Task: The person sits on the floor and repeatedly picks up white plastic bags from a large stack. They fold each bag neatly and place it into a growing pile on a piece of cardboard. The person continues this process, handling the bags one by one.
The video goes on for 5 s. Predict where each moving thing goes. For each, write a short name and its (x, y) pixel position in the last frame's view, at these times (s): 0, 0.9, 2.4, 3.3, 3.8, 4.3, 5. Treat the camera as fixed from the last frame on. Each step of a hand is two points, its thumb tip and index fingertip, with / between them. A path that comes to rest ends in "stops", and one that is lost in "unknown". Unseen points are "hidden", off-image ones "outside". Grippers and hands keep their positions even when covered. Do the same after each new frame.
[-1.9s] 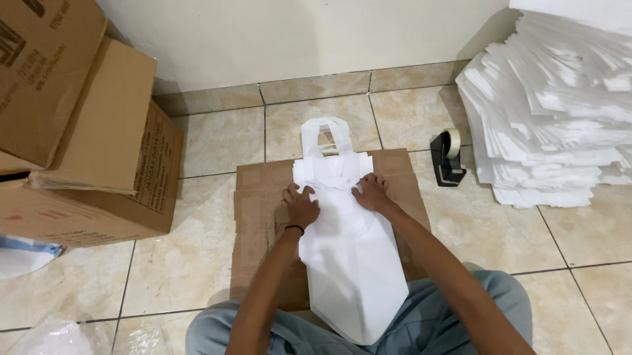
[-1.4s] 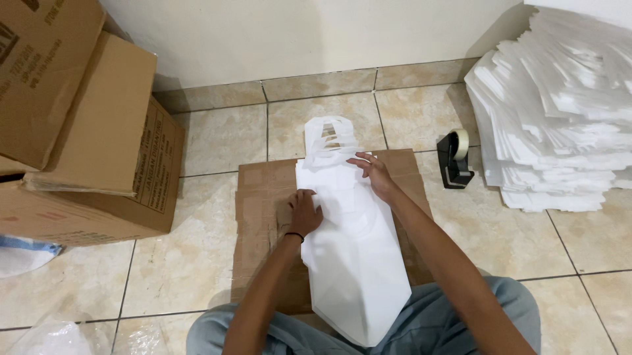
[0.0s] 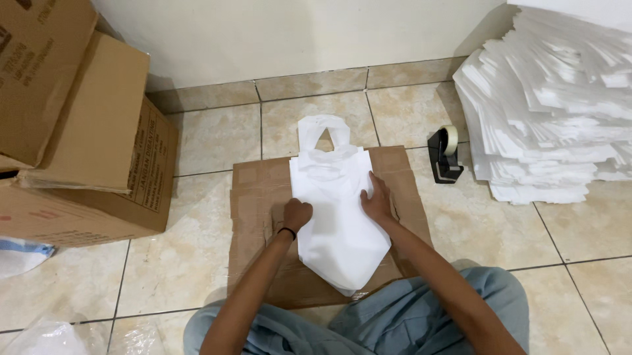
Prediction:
white tote bags: (338, 217) (350, 211) (350, 211) (350, 211) (350, 211) hidden hidden
white tote bags: hidden hidden (499, 60) (360, 276) (359, 275) (354, 254) (341, 225)
left hand: (305, 208)/(304, 209) (465, 96)/(470, 86) outside (315, 225)/(309, 212) (308, 217)/(308, 213) (304, 204)/(304, 199) (296, 170)/(283, 166)
right hand: (364, 192)/(372, 173) (548, 86)/(545, 82) outside (369, 221)/(371, 204) (367, 214)/(369, 202) (357, 171)/(351, 164) (367, 187)/(363, 167)

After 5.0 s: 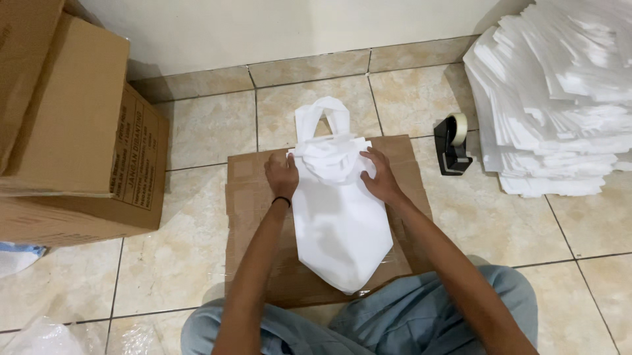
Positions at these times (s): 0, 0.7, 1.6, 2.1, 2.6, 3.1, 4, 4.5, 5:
white tote bags: (339, 215) (338, 214) (338, 196) (335, 197) (333, 195) stops
left hand: (290, 157)/(277, 154) (308, 275)/(310, 220) (318, 264)/(320, 225) (321, 256)/(317, 229) (339, 240)/(336, 240) (335, 243)/(333, 239) (334, 243)/(334, 234) (334, 244)/(335, 237) (335, 256)/(334, 238)
right hand: (365, 175)/(361, 154) (375, 266)/(368, 207) (359, 266)/(344, 240) (349, 267)/(342, 256) (347, 241)/(342, 238) (350, 252)/(348, 253) (349, 253)/(349, 254) (348, 264)/(347, 258) (347, 251)/(348, 250)

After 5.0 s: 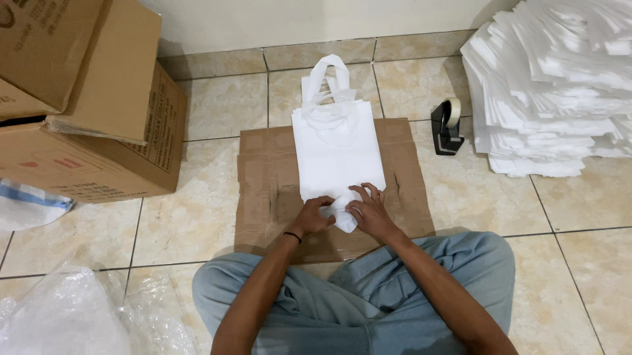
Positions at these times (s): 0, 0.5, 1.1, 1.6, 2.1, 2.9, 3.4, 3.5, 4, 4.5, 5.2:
white tote bags: (338, 158) (337, 157) (337, 159) (337, 159) (336, 158) (337, 162) (336, 162) (337, 158) (334, 156) (319, 163) (236, 167)
white tote bag: hidden hidden hidden hidden hidden hidden hidden hidden (349, 206) (349, 206) (314, 146)
left hand: (336, 216)/(335, 201) (336, 204)/(336, 201) (337, 208)/(337, 204) (336, 206)/(337, 201) (336, 209)/(337, 200) (321, 206)/(316, 182) (305, 164)/(303, 171) (307, 164)/(302, 170) (303, 166)/(304, 171) (289, 163)/(279, 161) (208, 181)/(206, 174)
right hand: (346, 211)/(348, 211) (346, 221)/(344, 216) (346, 219)/(346, 211) (348, 219)/(348, 216) (348, 212)/(348, 208) (351, 209)/(342, 203) (351, 207)/(344, 203) (351, 211)/(355, 194) (378, 147)/(359, 163) (346, 153)/(356, 152) (287, 155)/(287, 155)

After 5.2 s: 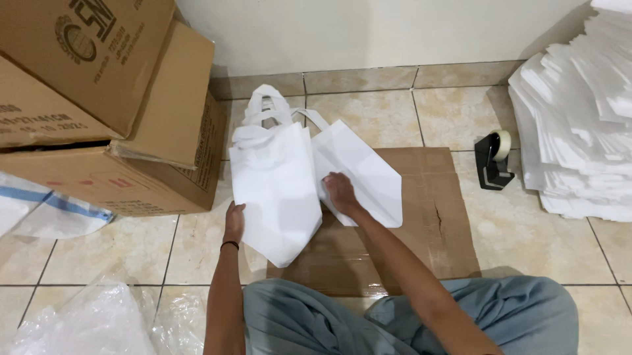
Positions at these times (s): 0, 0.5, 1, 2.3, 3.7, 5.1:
white tote bags: (275, 191) (289, 194) (298, 192) stops
white tote bag: (357, 177) (401, 186) (397, 188) (397, 188) hidden hidden
white tote bags: hidden hidden hidden outside (408, 184) (408, 189)
left hand: (247, 204)/(245, 196) (261, 198)/(249, 193) (377, 169)/(380, 167) outside (362, 157)/(358, 151) (371, 166)/(365, 149)
right hand: (326, 183)/(324, 182) (374, 191)/(387, 177) (429, 173)/(422, 165) outside (423, 157)/(428, 133) (412, 138)/(406, 127)

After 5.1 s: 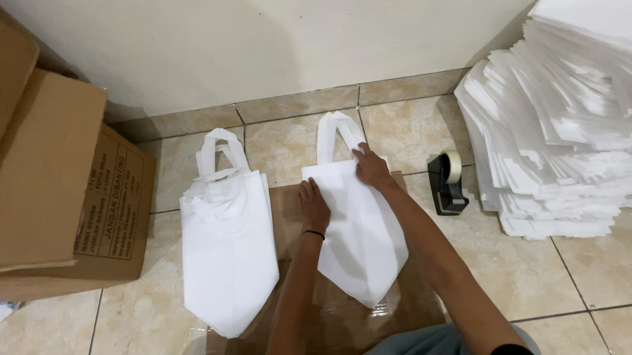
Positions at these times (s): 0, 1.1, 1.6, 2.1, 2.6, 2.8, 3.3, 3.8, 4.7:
white tote bags: hidden hidden hidden (489, 278) (379, 291) (381, 278) (369, 275) (366, 278) (351, 235)
left hand: (320, 199)/(310, 181) outside outside (355, 89)/(358, 86) (322, 227)/(316, 214) (319, 222)/(318, 213) (317, 210)/(316, 204) (317, 212)/(320, 205) (302, 175)/(301, 168)
right hand: (360, 163)/(353, 150) outside outside (613, 69)/(587, 50) (382, 211)/(382, 195) (380, 211)/(382, 206) (381, 196)/(378, 192) (379, 179)/(361, 161) (362, 158)/(371, 144)

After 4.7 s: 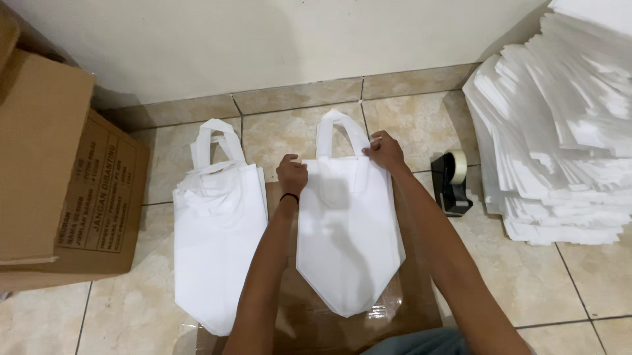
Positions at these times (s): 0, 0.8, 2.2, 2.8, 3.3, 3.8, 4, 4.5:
white tote bags: (348, 232) (358, 249) (388, 247) (388, 247) (388, 247) (388, 247) (388, 247) hidden
white tote bags: hidden hidden hidden outside (372, 261) (365, 260) (367, 262) (368, 257)
left hand: (300, 168)/(299, 161) (311, 276)/(324, 224) outside outside (325, 215)/(318, 206) (317, 218)/(318, 208) (318, 218)/(319, 208) (322, 208)/(323, 201)
right hand: (363, 152)/(372, 138) (412, 292)/(384, 217) outside outside (402, 200)/(397, 193) (371, 181)/(380, 175) (361, 182)/(374, 180) (372, 173)/(376, 165)

